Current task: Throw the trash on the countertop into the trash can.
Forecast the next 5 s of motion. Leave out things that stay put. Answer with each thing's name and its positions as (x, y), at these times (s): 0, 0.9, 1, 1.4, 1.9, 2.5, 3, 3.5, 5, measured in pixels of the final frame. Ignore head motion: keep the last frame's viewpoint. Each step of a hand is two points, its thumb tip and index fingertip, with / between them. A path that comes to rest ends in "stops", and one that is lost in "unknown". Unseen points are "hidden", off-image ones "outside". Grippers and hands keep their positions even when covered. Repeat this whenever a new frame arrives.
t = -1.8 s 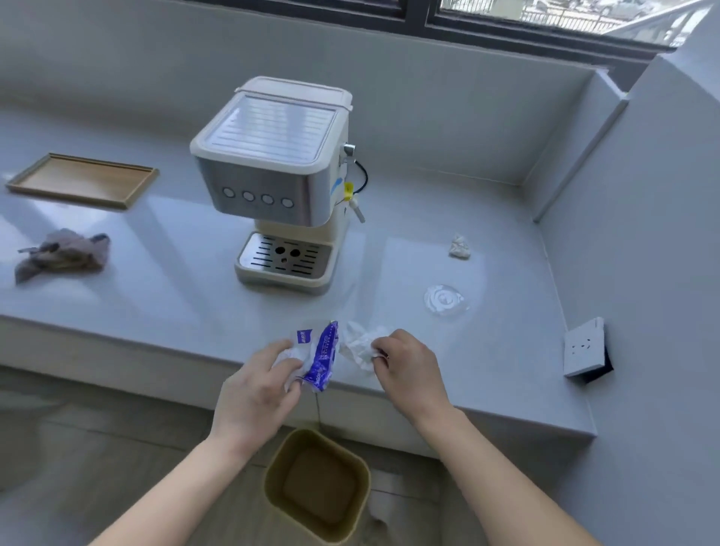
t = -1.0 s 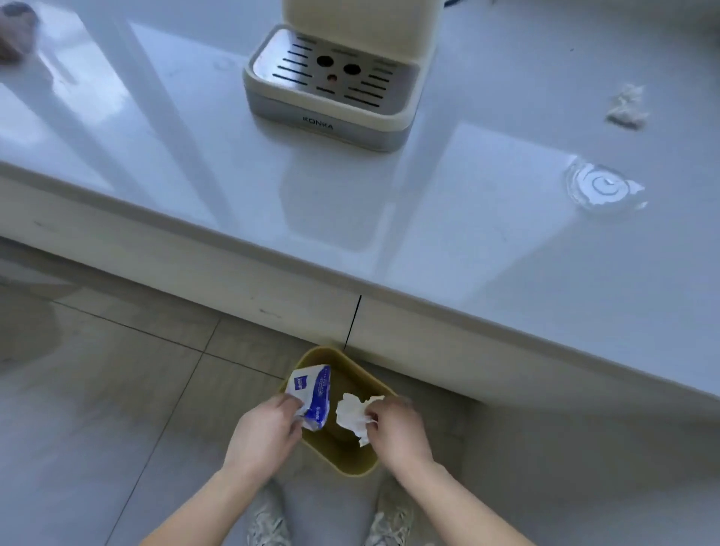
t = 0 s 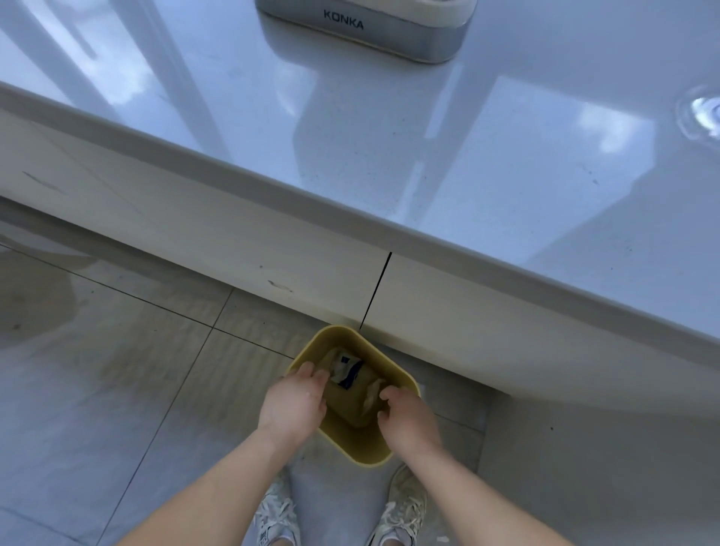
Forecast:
clear plastic lid: (704, 116) (704, 116) (704, 116) (704, 116) (704, 116) (703, 106) (634, 79) (403, 268) (332, 407)
small white paper wad: outside outside outside outside outside outside outside (629, 150) (375, 408)
left hand: (322, 393)/(327, 370) (331, 333)/(340, 272) (375, 312)/(384, 243) outside outside outside/(715, 44) (694, 104)/outside (441, 345)/(405, 158) (341, 431)/(331, 383)
right hand: (382, 402)/(377, 398) (457, 367)/(454, 304) (501, 352)/(497, 283) outside outside outside outside (624, 143)/(607, 137) (376, 405)/(370, 392)

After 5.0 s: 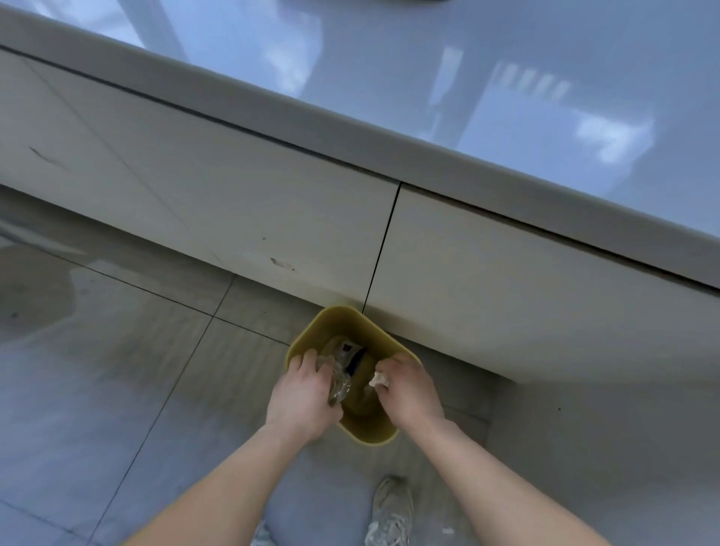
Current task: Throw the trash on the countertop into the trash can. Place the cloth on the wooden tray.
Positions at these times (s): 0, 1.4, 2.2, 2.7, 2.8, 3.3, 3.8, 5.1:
left hand: (343, 402)/(333, 356) (321, 391)/(308, 332) unknown

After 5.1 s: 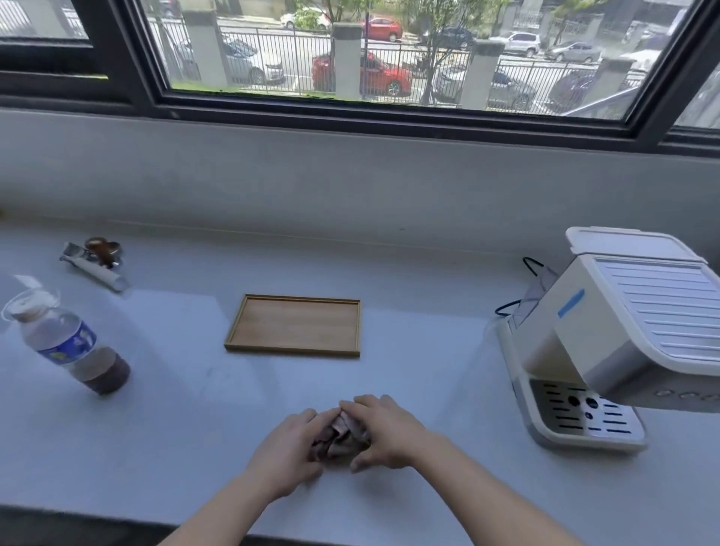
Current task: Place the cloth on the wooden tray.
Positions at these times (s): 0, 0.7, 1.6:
crumpled gray-brown cloth: (340, 439) (324, 412) (312, 318)
left hand: (316, 462)/(340, 406) (307, 430)/(329, 395) (294, 321)/(312, 307)
right hand: (353, 467)/(342, 405) (344, 420)/(343, 409) (323, 327)/(322, 317)

